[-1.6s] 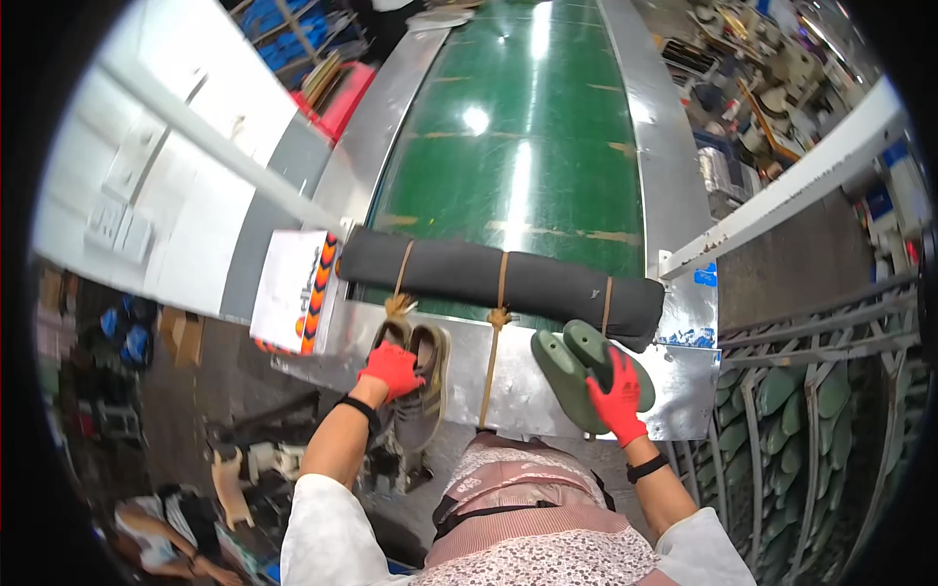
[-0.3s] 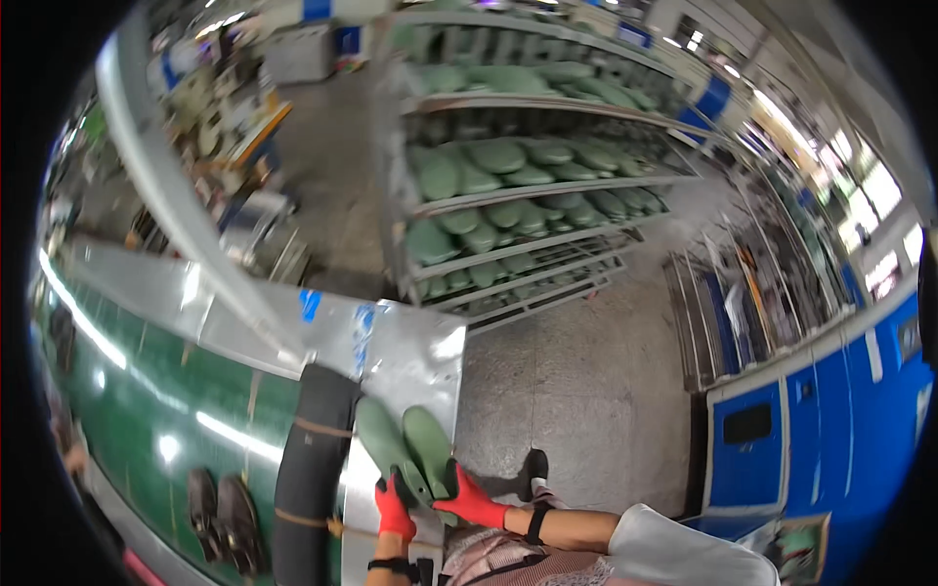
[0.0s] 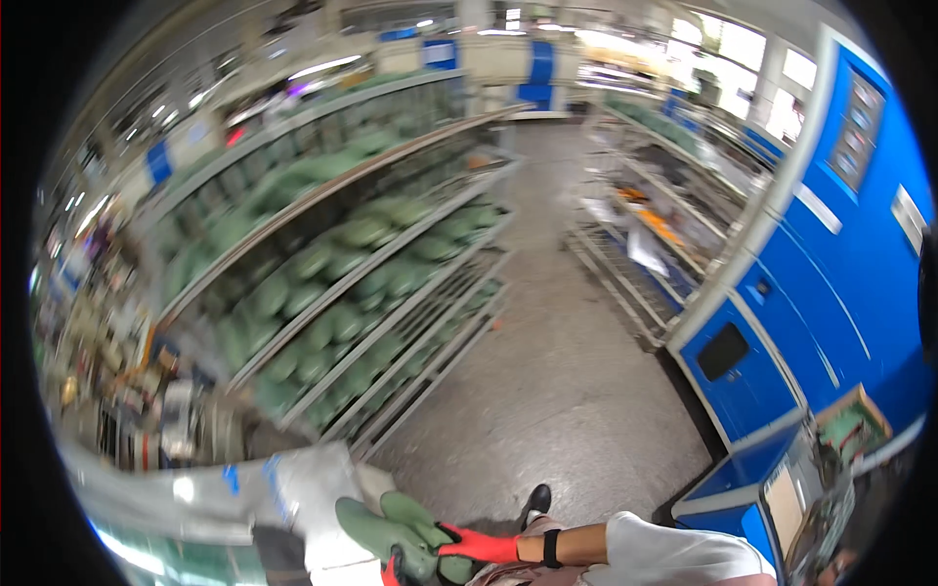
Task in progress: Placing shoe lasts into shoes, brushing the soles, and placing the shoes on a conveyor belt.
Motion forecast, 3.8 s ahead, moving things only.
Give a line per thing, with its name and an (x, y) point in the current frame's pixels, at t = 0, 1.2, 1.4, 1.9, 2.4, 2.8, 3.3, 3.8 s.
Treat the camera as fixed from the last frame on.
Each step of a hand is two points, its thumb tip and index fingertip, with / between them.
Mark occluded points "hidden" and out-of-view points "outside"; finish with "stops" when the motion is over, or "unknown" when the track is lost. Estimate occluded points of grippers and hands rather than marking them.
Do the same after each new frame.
green shoe last: (381, 538) (682, 153) (695, 139) (696, 151) (698, 139) hidden hidden hidden
green shoe last: (416, 522) (710, 157) (715, 148) (706, 160) (708, 149) hidden hidden hidden
brown sneaker with gum sole: hidden hidden hidden hidden hidden hidden (842, 477) (856, 501)
green shoe last: hidden hidden hidden hidden hidden hidden (852, 460) (865, 476)
left hand: (399, 554)/(405, 543) (675, 157)/(672, 144) (691, 146)/(691, 132) (698, 150)/(697, 144) (737, 156)/(743, 169) (776, 318)/(769, 332) (710, 455)/(710, 456) (792, 526)/(815, 530)
right hand: (436, 550)/(435, 528) (714, 164)/(713, 165) (719, 146)/(716, 152) (704, 162)/(709, 169) (689, 183)/(706, 178) (718, 260)/(736, 263) (733, 398)/(746, 415) (764, 547)/(772, 564)

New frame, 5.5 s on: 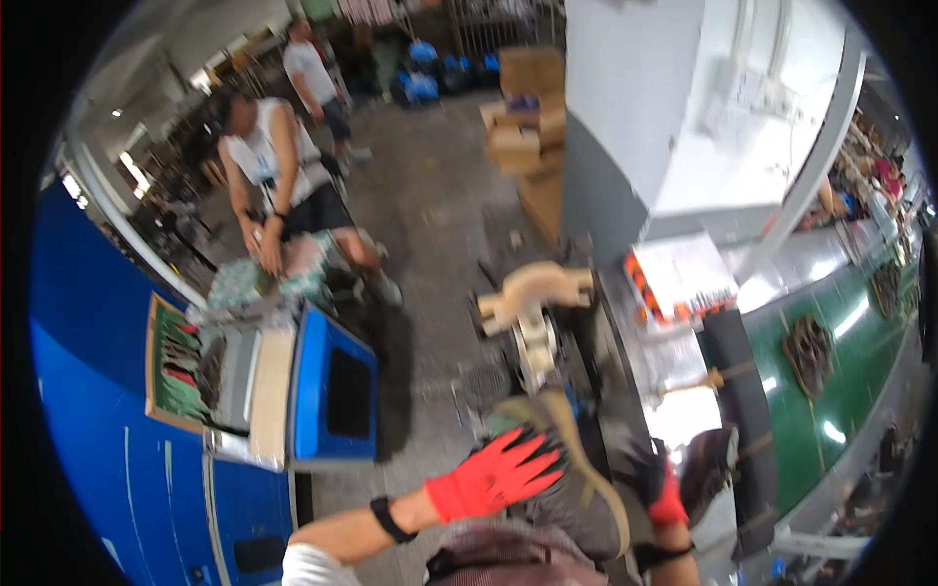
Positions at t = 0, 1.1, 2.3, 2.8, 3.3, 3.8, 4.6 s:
brown sneaker with gum sole: (575, 476) (567, 365) (570, 459) (660, 426) (701, 406) (714, 404) (697, 409)
brown sneaker with gum sole: (706, 469) (706, 469) (706, 469) (706, 469) (706, 469) (707, 468) (666, 457)
green shoe last: hidden hidden hidden (595, 423) (755, 495) (735, 531) (735, 531)
green shoe last: (235, 331) (235, 331) (235, 331) (235, 331) (235, 331) (705, 448) hidden
left hand: (516, 491)/(553, 468) (585, 423)/(567, 392) (530, 498)/(540, 456) (471, 540)/(468, 501) (656, 441)/(667, 399) (659, 456)/(672, 422) (613, 455)/(637, 451)
right hand: (661, 459)/(665, 442) (570, 409)/(599, 368) unknown

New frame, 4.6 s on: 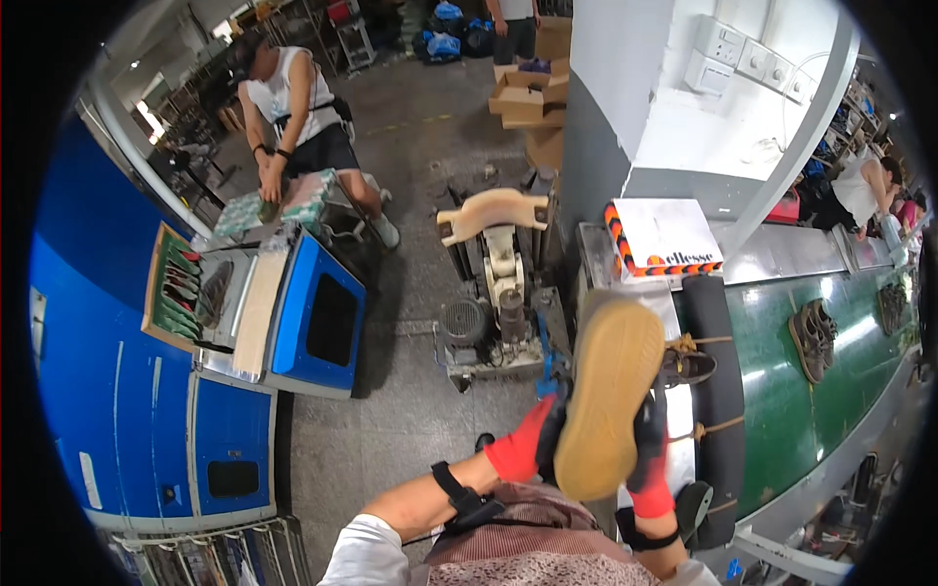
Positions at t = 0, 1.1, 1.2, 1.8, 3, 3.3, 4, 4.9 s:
brown sneaker with gum sole: (680, 366) (680, 366) (680, 366) (680, 366) (680, 366) (684, 370) (721, 394) hidden
brown sneaker with gum sole: (605, 396) (533, 343) (524, 339) (530, 350) (603, 440) (671, 419) (757, 394) hidden
green shoe last: (692, 508) (692, 508) (692, 508) (692, 508) (692, 508) (692, 508) (694, 539) outside
green shoe last: hidden hidden hidden hidden (764, 458) (730, 520) (703, 562) outside
left hand: (559, 392)/(590, 397) (510, 332)/(551, 328) (504, 329)/(541, 325) (507, 338)/(543, 333) (584, 434)/(604, 401) (659, 429)/(671, 402) (757, 351)/(765, 354) (609, 558)/(601, 559)
right hand: (642, 408)/(650, 370) (503, 361)/(561, 314) (495, 363)/(552, 314) (500, 382)/(562, 333) (699, 483)/(758, 479) (681, 539)/(716, 540) (625, 532)/(659, 520) (575, 574)/(577, 577)

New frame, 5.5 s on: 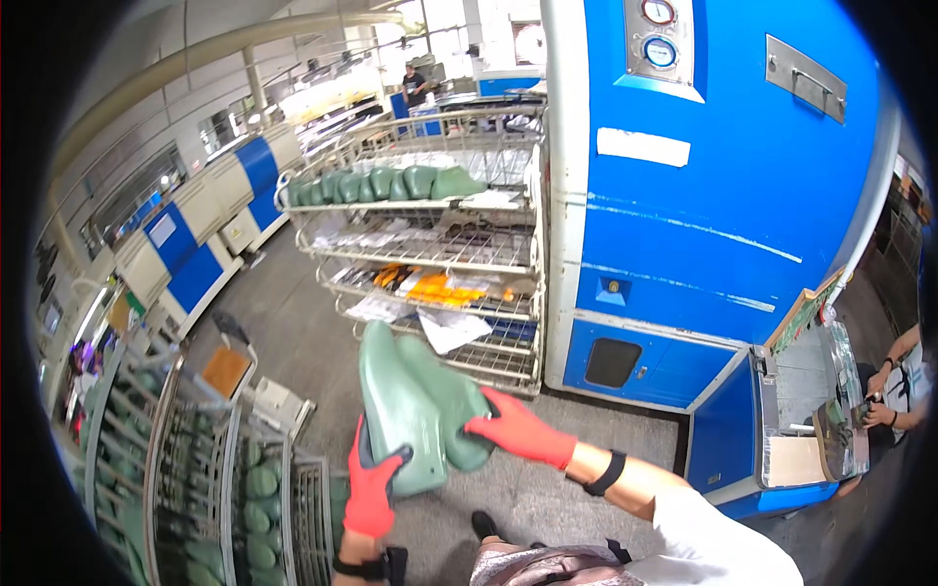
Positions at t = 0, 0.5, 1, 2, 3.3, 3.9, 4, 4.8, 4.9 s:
green shoe last: (399, 410) (453, 171) hidden hidden hidden hidden hidden hidden hidden
green shoe last: (454, 407) (485, 178) hidden hidden hidden hidden hidden hidden hidden
brown sneaker with gum sole: (835, 450) (835, 450) (835, 450) (799, 475) hidden hidden hidden hidden hidden
green shoe last: hidden hidden (818, 336) (845, 443) hidden hidden hidden hidden hidden
left hand: (406, 456)/(379, 415) (455, 190)/(447, 170) (462, 216)/(449, 195) (612, 461)/(600, 453) unknown
right hand: (468, 425)/(470, 396) (477, 177)/(499, 183) (522, 297)/(536, 261) (794, 471)/(808, 472) unknown

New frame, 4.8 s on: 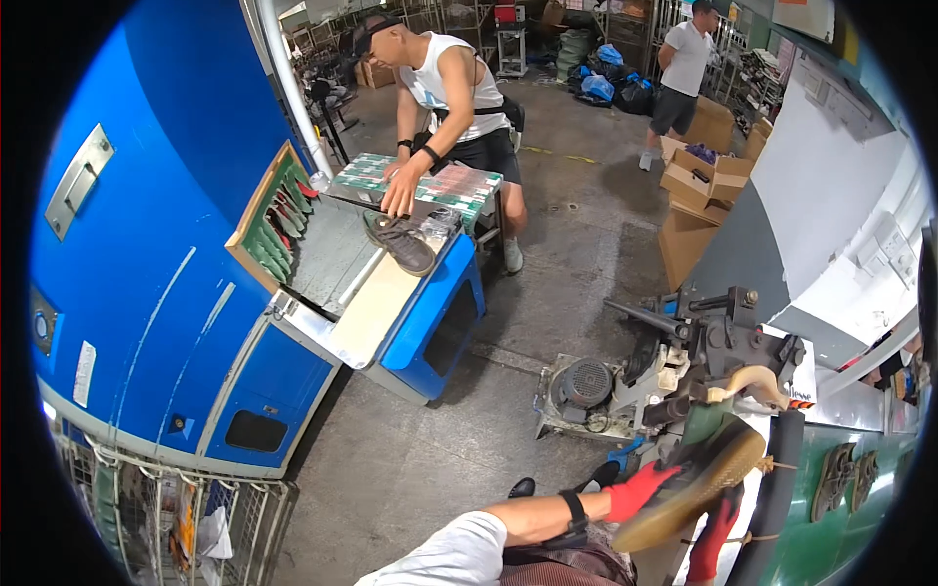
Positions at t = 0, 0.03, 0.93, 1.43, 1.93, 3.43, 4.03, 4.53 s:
brown sneaker with gum sole: (692, 483) (687, 485) (743, 484) (740, 502) stops
brown sneaker with gum sole: (402, 245) (402, 245) (402, 245) (402, 245) (417, 254) (743, 474) (766, 484) (735, 485)
green shoe last: (705, 422) (708, 418) (740, 552) outside stops
green shoe last: hidden hidden hidden hidden (390, 231) (718, 458) (729, 487) (723, 445)
left hand: (672, 471)/(676, 459) (663, 475)/(672, 459) (711, 499)/(720, 479) (564, 416)/(563, 393) (418, 236)/(397, 248) (706, 458)/(717, 452) (723, 501)/(726, 465) (694, 493)/(694, 465)
right hand: (728, 485)/(740, 466) (735, 487)/(733, 467) (733, 563)/(736, 556) outside outside (729, 511)/(724, 481) (743, 521)/(741, 482) (736, 499)/(742, 474)

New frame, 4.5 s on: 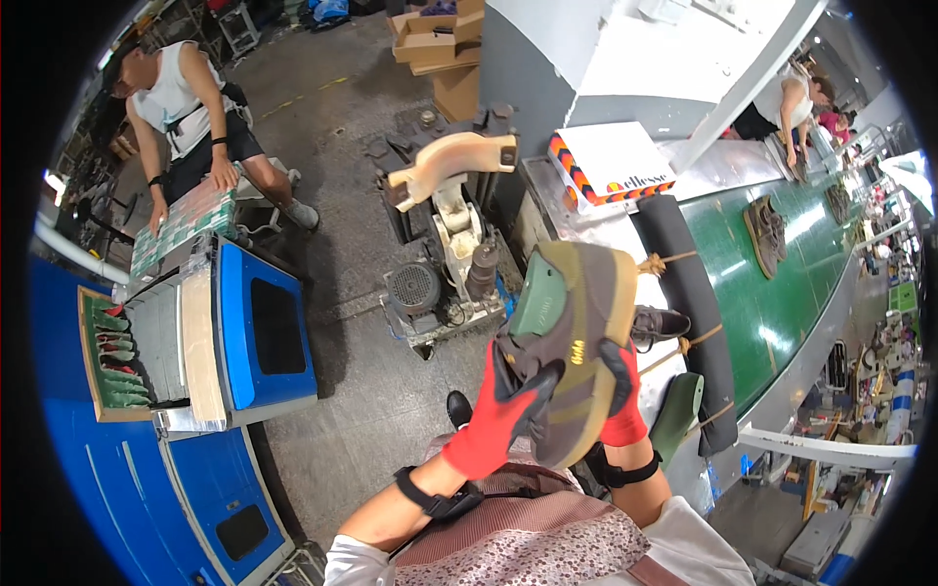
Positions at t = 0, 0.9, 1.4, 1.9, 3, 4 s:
brown sneaker with gum sole: (572, 352) (522, 308) (527, 309) (485, 336) (660, 384) (706, 325)
green shoe last: (676, 415) (676, 415) (676, 415) (676, 415) (676, 415) (680, 395)
green shoe last: (539, 299) hidden hidden hidden (731, 378) (690, 406)
left hand: (530, 378)/(520, 338) (488, 340)/(512, 325) (485, 305)/(516, 280) (285, 251)/(310, 234) (596, 386)/(609, 335) (659, 348)/(675, 336)
right hand: (601, 351)/(597, 313) (460, 295)/(503, 226) (460, 294)/(510, 227) (438, 343)/(497, 273) (705, 403)/(755, 393) (660, 414)/(685, 402)

